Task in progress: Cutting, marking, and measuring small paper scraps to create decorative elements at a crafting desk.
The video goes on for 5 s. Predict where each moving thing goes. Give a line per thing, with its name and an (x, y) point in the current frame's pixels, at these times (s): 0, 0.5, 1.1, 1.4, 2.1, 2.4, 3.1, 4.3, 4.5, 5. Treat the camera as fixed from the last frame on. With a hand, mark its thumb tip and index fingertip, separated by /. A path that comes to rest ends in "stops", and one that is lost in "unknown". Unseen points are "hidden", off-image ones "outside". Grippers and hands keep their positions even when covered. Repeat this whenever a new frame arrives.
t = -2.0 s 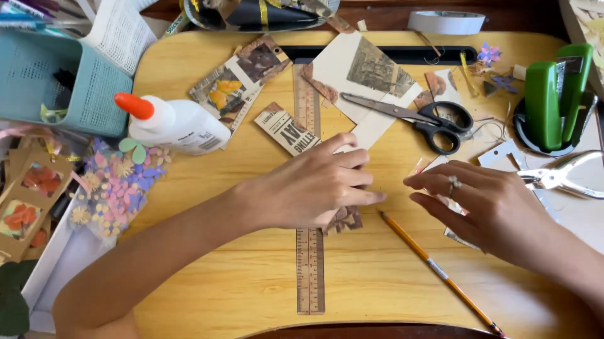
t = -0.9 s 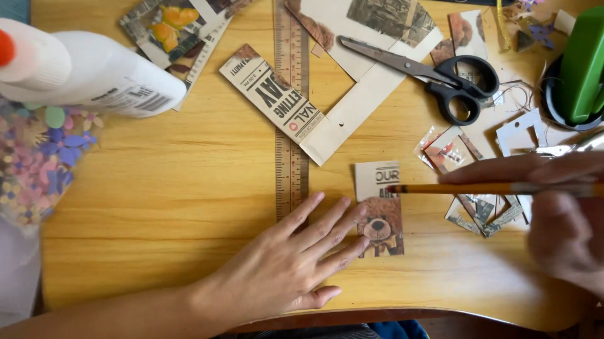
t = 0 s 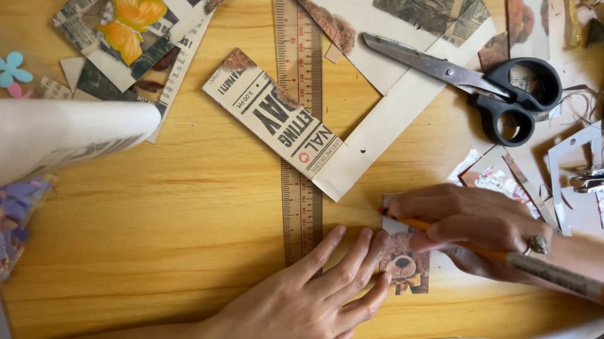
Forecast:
teddy bear print paper card: (406, 245) (404, 243) (406, 244) (407, 245) (408, 247) (410, 254) (405, 193) (410, 167) stops
orange pencil with red eraser: (505, 257) (494, 243) (492, 256) (502, 240) (551, 248) (520, 261) (538, 183) (513, 151) (512, 152) (515, 146)
left hand: (361, 308)/(386, 271) (360, 300)/(384, 269) (362, 306)/(384, 268) (366, 312)/(386, 270) (373, 331)/(410, 278) (350, 253)/(372, 211) (330, 185)/(304, 171) (397, 213)/(395, 113) stops
right hand: (461, 255)/(418, 242) (445, 236)/(407, 240) (411, 235)/(412, 229) (422, 226)/(417, 217) (490, 247)/(475, 219) (446, 260)/(435, 235) (459, 186)/(474, 180) (446, 120)/(481, 146) (446, 124)/(478, 154) (446, 117)/(488, 145)

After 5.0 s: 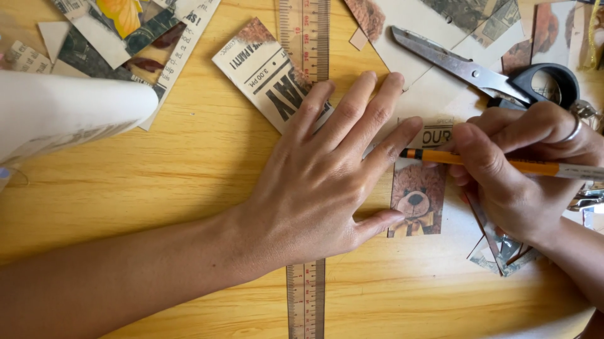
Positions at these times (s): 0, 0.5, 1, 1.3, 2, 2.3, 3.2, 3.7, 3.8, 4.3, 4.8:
teddy bear print paper card: (420, 176) (420, 177) (421, 173) (422, 173) (423, 173) (423, 173) (429, 157) (429, 156) (429, 154) (429, 154) (403, 198)
orange pencil with red eraser: (543, 169) (539, 167) (533, 185) (534, 181) (538, 189) (530, 197) (542, 191) (530, 211) (533, 204) (534, 204) (585, 182)
left hand: (402, 222)/(414, 122) (402, 223)/(412, 119) (395, 238)/(415, 113) (393, 240)/(415, 115) (393, 239)/(418, 114) (393, 238)/(417, 115) (401, 251)/(427, 118) (398, 247)/(426, 115) (398, 249)/(427, 113) (399, 250)/(427, 113) (415, 257)/(450, 149)
right hand: (463, 128)/(504, 161) (459, 135)/(505, 165) (445, 159)/(501, 188) (455, 157)/(500, 179) (452, 162)/(502, 191) (437, 172)/(496, 200) (458, 163)/(503, 184) (430, 190)/(498, 209) (441, 182)/(490, 209) (450, 176)/(499, 208) outside/(540, 182)

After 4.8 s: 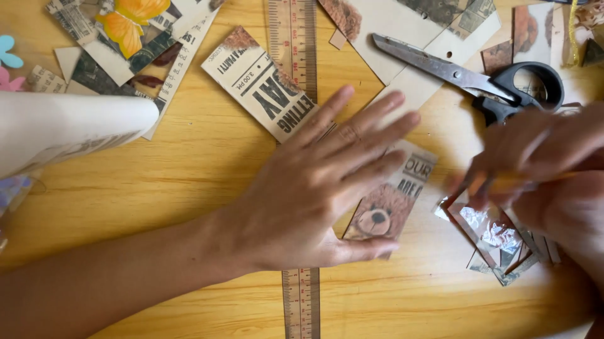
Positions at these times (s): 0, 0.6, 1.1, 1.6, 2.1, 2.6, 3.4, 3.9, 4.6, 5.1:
teddy bear print paper card: (390, 198) (401, 201) (403, 223) (410, 187) (388, 196) (386, 210) stops
orange pencil with red eraser: (552, 176) (504, 252) (562, 184) (570, 144) (564, 148) (561, 223) (525, 228) (520, 244) (517, 241) (514, 266)
left hand: (405, 254)/(428, 149) (381, 277)/(391, 229) (384, 268)/(391, 247) (370, 241)/(382, 198) (398, 277)/(385, 226) (376, 247)/(384, 171) (372, 252)/(378, 180) stops
right hand: (593, 188)/(515, 178) (435, 213)/(415, 214) (532, 197)/(527, 172) (547, 156)/(539, 131) (517, 163)/(515, 134) (481, 238)/(489, 191) (456, 214)/(451, 199) (459, 234)/(435, 221) (459, 227)/(464, 222) (458, 262)/(441, 240)

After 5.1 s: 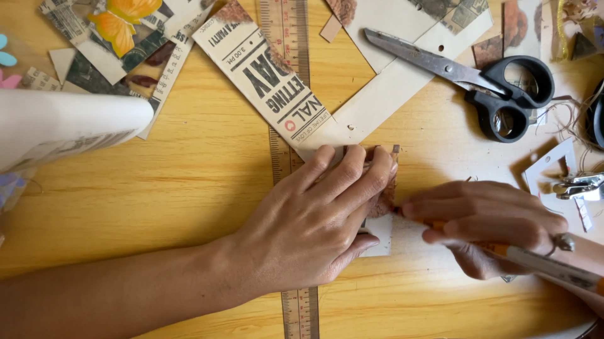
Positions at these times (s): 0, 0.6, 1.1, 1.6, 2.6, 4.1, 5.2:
teddy bear print paper card: (379, 202) (380, 200) (380, 199) (380, 199) (376, 184) (375, 180) (381, 213)
orange pencil with red eraser: (507, 251) (504, 262) (501, 264) (504, 268) (516, 224) (516, 227) (507, 268)
left hand: (370, 244)/(372, 168) (369, 244)/(370, 167) (373, 242)/(385, 157) (379, 250)/(383, 156) (379, 239)/(386, 141) (383, 236)/(386, 135) (371, 261)/(399, 172)
right hand: (452, 250)/(435, 230) (425, 236)/(418, 238) (420, 258)/(417, 243) (437, 258)/(422, 235) (426, 212)/(485, 223) (426, 220)/(476, 228) (422, 241)/(488, 252)

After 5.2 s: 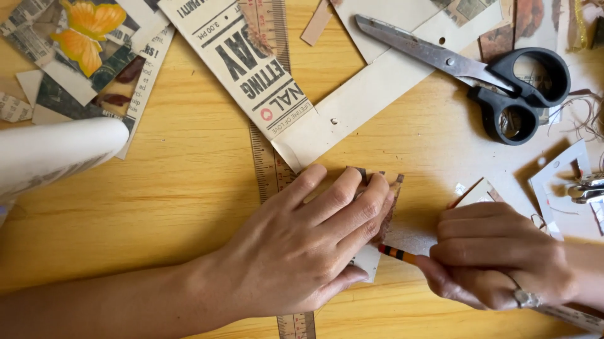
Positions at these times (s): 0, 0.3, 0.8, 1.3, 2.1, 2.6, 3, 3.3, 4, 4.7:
teddy bear print paper card: (375, 229) (374, 229) (375, 229) (376, 231) (393, 283) outside outside hidden (406, 280) (395, 309)
orange pencil with red eraser: (510, 297) (508, 295) (534, 248) (546, 215) outside stops
left hand: (366, 277)/(392, 186) (365, 278)/(395, 188) (363, 275)/(373, 205) (363, 277)/(375, 208) (389, 240)/(390, 190) (385, 298)/(399, 254) outside unknown
right hand: (417, 262)/(489, 276) (422, 268)/(465, 284) (437, 221)/(489, 240) (453, 184)/(502, 203) (545, 329)/outside (423, 335)/(396, 317) (495, 283)/(429, 266) (444, 276)/(428, 267) (507, 274)/(485, 270) (460, 288)/(460, 298)

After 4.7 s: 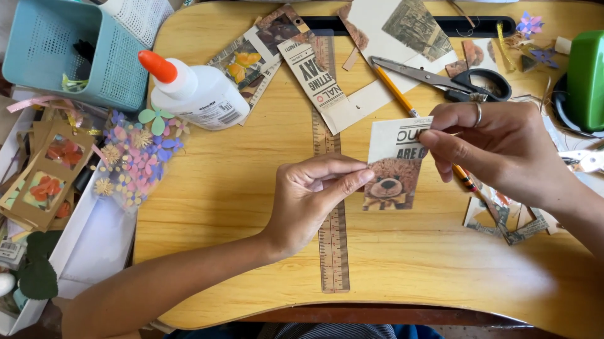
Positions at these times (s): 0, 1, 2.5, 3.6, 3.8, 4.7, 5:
teddy bear print paper card: (395, 165) (374, 123) (432, 117) (358, 140) (386, 126) (432, 92) (433, 92)
black-handled scissors: (446, 83) (446, 83) (416, 209) (407, 231) (416, 231) (427, 198) (426, 199)
left hand: (370, 182)/(370, 171) (352, 163)/(338, 146) (348, 181)/(337, 133) (377, 215)/(362, 167) (396, 203)/(381, 157) (424, 164)/(424, 117) (422, 162)/(422, 117)
right hand: (426, 140)/(433, 160) (508, 66)/(495, 71) (410, 279)/(373, 223) (392, 292)/(373, 231) (395, 290)/(391, 209) (403, 250)/(384, 202) (401, 250)/(384, 199)

